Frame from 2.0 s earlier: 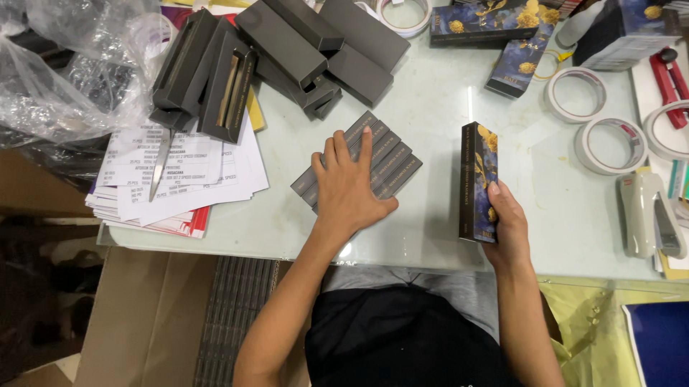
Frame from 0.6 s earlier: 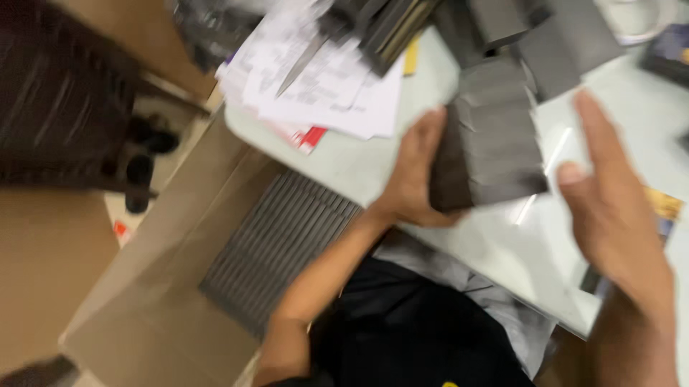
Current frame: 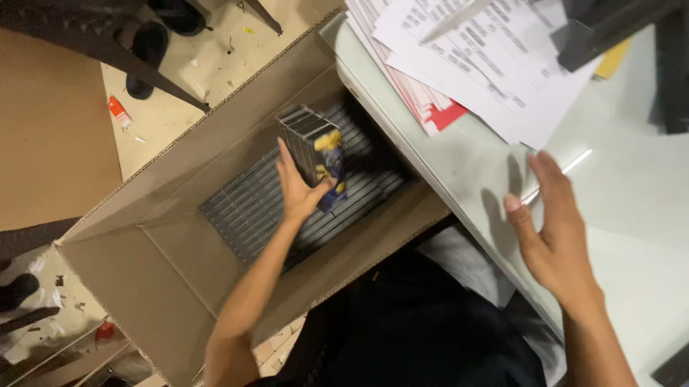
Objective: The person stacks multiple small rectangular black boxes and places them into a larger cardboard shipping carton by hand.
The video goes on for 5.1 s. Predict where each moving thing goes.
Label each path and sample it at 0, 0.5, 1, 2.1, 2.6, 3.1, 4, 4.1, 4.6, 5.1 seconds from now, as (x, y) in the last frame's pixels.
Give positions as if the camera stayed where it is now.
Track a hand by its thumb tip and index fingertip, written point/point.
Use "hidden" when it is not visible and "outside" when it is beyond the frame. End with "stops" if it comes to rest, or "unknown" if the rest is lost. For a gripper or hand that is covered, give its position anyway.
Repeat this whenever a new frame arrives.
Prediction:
stack of black floral boxes: (314, 151) (331, 165) (326, 174) (366, 115) (371, 127) (371, 123) hidden hidden hidden hidden
blue and gold floral box: hidden hidden (302, 182) (299, 181) (299, 181) (299, 181) (335, 173) (344, 175) (603, 264) outside
left hand: (334, 183)/(278, 143) (361, 177)/(309, 172) (351, 187)/(309, 176) (389, 112)/(361, 111) (392, 140)/(390, 120) (393, 154)/(394, 153) (340, 210)/(349, 209) (344, 224)/(349, 221) (562, 360)/(547, 260) outside
right hand: (511, 203)/(530, 156) (494, 235)/(525, 198) (503, 234)/(539, 194) unknown

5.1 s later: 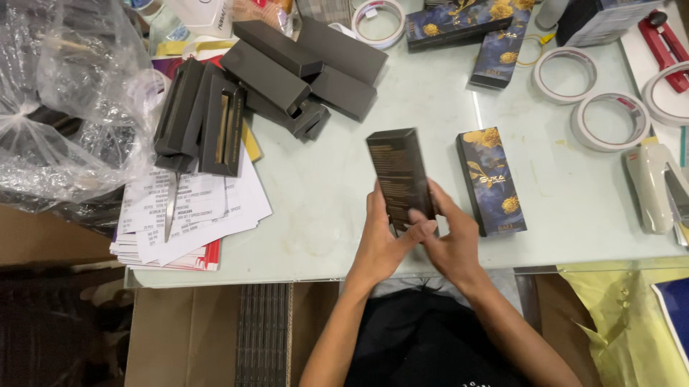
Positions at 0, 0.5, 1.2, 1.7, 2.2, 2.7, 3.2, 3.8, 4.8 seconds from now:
blue and gold floral box: (491, 182) (474, 172) (388, 196) (388, 192) (408, 220) (411, 216) hidden hidden hidden
blue and gold floral box: (401, 178) (382, 188) (379, 200) (379, 197) hidden hidden hidden hidden hidden
blue and gold floral box: (458, 22) (458, 22) (455, 26) (449, 38) (389, 180) (385, 174) hidden hidden hidden
blue and gold floral box: (502, 45) (502, 45) (502, 45) (502, 45) (502, 45) (480, 73) hidden hidden hidden
stack of four black floral boxes: hidden hidden hidden hidden hidden hidden (399, 167) (384, 165) (433, 154)
left hand: (438, 222)/(384, 161) (387, 187)/(380, 174) (395, 181)/(381, 171) (392, 178)/(382, 169) (387, 185)/(380, 169) (385, 176)/(374, 162) (424, 171)/(386, 138) (405, 197)/(392, 123) (449, 198)/(383, 130)
right hand: (412, 214)/(427, 177) (458, 201)/(490, 161) (447, 51)/(445, 14) (461, 59)/(447, 34) (441, 111)/(439, 87) (462, 104)/(488, 69) (392, 238)/(418, 170) (494, 159)/(493, 126) (474, 133)/(464, 30)

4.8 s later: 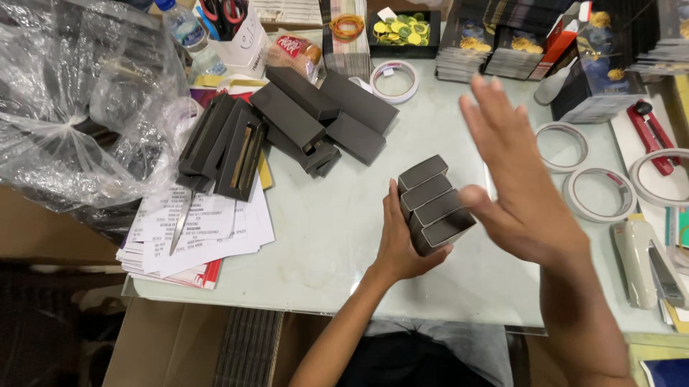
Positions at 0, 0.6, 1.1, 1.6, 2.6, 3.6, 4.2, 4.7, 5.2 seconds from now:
stack of four black floral boxes: (434, 204) (389, 209) (364, 182) (194, 333) (306, 306) (319, 309) (324, 291) hidden hidden
left hand: (448, 247)/(390, 180) (410, 238)/(393, 173) (379, 232)/(316, 167) (193, 350)/(193, 335) (318, 289)/(296, 324) (336, 294)/(327, 290) (309, 333)/(309, 334) (271, 341)/(273, 348) (248, 276)/(248, 248)
right hand: (457, 196)/(454, 110) (507, 167)/(478, 137) (516, 179)/(501, 148) unknown

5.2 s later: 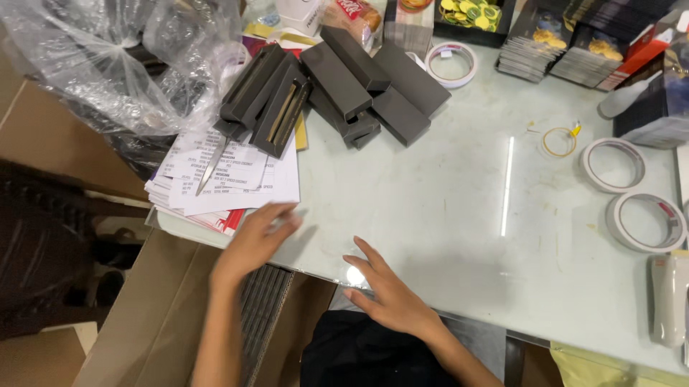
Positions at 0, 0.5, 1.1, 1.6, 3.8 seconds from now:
pile of plain black boxes: (347, 88) (347, 88) (371, 102) (404, 135) (404, 135)
left hand: (299, 221)/(296, 203) (366, 180)/(352, 152) (381, 109)/(349, 117) (371, 112)/(354, 101) (204, 92)/(197, 88)
right hand: (345, 290)/(341, 259) (365, 277)/(359, 250) (369, 285)/(362, 261) (391, 284)/(379, 264) (390, 263)/(384, 262)

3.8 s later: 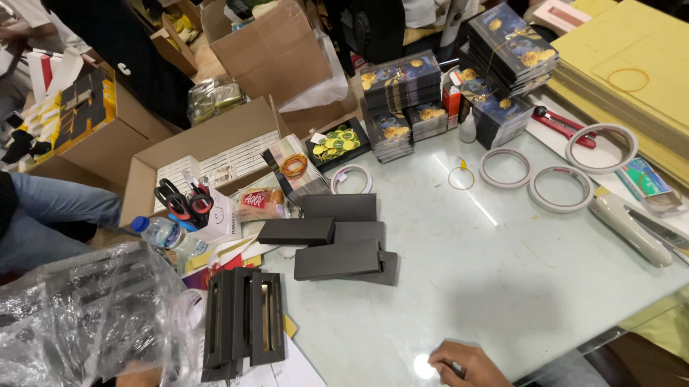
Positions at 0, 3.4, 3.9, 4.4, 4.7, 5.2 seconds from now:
clear plastic bag of black boxes: (86, 322) (85, 371) (97, 370) (77, 383) outside outside
bunch of plain black boxes: hidden hidden (147, 303) (145, 355) (218, 355) (290, 308)
left hand: (157, 375)/(149, 375) (133, 312)/(148, 325) (157, 310)/(172, 307) (130, 373)/(138, 353) (229, 376)/(227, 350) (288, 317)/(249, 317)

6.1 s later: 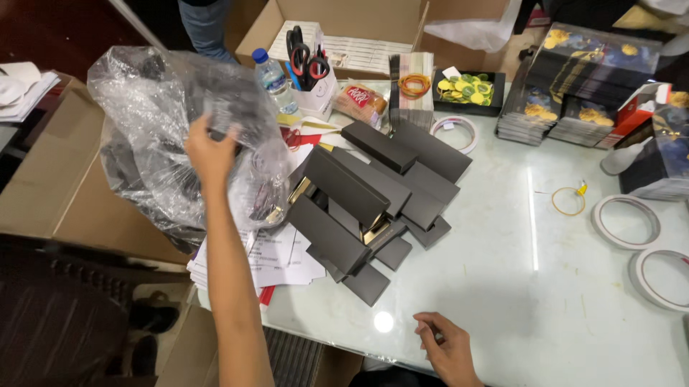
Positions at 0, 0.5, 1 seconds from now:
bunch of plain black boxes: (224, 116) (274, 150) (326, 165)
left hand: (238, 124)/(214, 112) (288, 161)/(273, 138) (340, 224)/(334, 211)

